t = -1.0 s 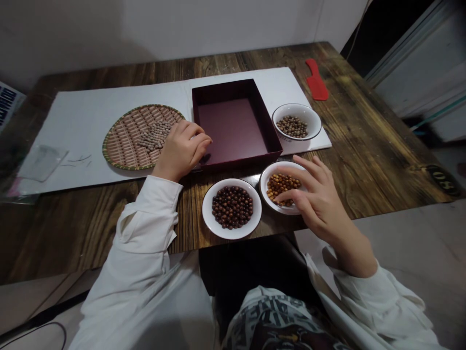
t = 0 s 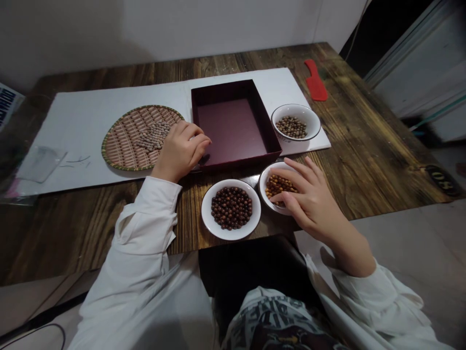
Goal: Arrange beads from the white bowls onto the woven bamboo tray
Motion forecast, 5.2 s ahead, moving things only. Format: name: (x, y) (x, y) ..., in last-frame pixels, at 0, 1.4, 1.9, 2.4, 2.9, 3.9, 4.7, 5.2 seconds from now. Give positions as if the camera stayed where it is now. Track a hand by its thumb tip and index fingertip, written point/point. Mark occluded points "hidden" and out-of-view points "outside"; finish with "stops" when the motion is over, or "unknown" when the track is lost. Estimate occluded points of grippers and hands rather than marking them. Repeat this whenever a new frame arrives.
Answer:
right hand: (282, 194)/(270, 202) (294, 189)/(283, 198) (283, 194)/(275, 205) (281, 193)/(269, 199) (286, 185)/(274, 188) (289, 194)/(284, 208) (297, 176)/(283, 172) (311, 181)/(297, 193)

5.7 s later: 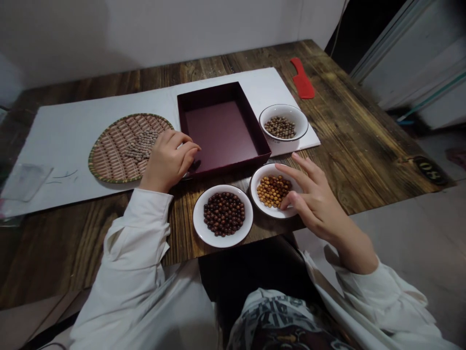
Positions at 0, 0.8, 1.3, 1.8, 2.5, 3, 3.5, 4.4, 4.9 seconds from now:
right hand: (290, 195)/(282, 209) (300, 195)/(288, 205) (305, 193)/(292, 206) (299, 188)/(293, 200) (290, 176)/(276, 182) (289, 160)/(272, 176) (283, 168)/(270, 184) (282, 169)/(269, 183) (287, 166)/(271, 180)

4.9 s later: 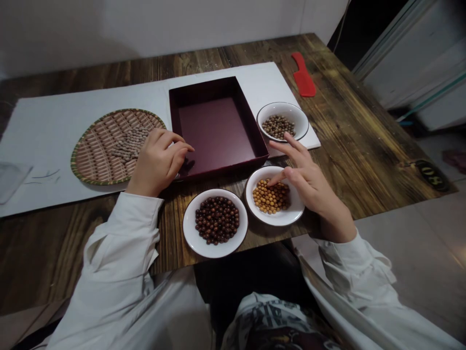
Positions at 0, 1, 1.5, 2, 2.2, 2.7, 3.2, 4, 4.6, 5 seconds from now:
right hand: (285, 171)/(268, 185) (302, 168)/(292, 188) (297, 174)/(289, 190) (297, 177)/(288, 189) (298, 175)/(289, 188) (291, 173)/(279, 182) (289, 174)/(277, 182) (283, 176)/(269, 181) (282, 179)/(266, 178) (297, 177)/(286, 188)

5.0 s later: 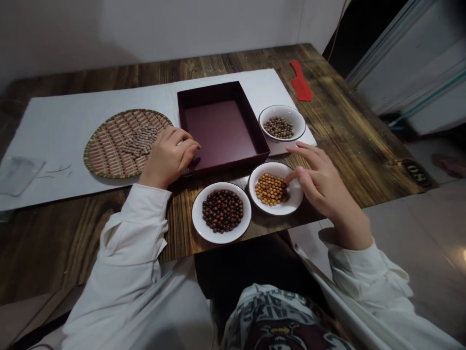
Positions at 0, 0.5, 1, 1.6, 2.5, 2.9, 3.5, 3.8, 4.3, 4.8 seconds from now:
right hand: (296, 171)/(285, 182) (290, 174)/(279, 183) (285, 173)/(274, 180) (282, 173)/(271, 179) (278, 176)/(267, 182) (274, 179)/(264, 185) (282, 173)/(271, 176) (282, 174)/(269, 177) (280, 175)/(268, 179) (278, 177)/(267, 180)

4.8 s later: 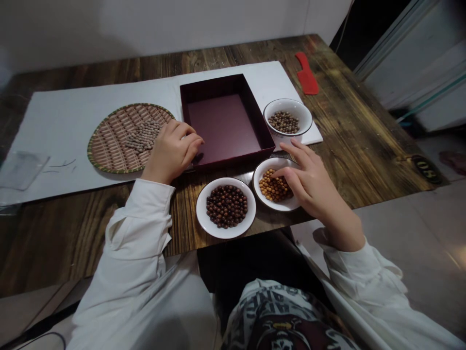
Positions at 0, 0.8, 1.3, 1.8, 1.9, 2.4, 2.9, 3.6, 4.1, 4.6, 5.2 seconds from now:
right hand: (284, 172)/(272, 176) (282, 176)/(270, 181) (277, 181)/(267, 185) (279, 181)/(265, 183) (286, 178)/(268, 176) (306, 173)/(294, 184) (299, 174)/(290, 182) (293, 174)/(288, 175) (288, 173)/(286, 178) (291, 175)/(274, 176) (289, 173)/(273, 176)

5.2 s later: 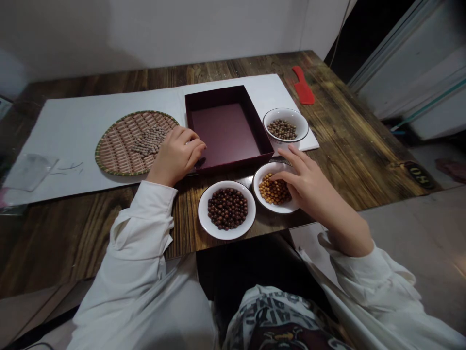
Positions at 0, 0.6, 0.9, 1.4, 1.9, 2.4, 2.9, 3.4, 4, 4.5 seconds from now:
right hand: (287, 177)/(273, 180) (287, 177)/(275, 180) (287, 177)/(274, 179) (286, 177)/(272, 179) (285, 179)/(270, 179) (288, 179)/(274, 179) (291, 179)/(278, 176) (289, 180)/(275, 180) (292, 181)/(277, 181) (299, 179)/(291, 175)

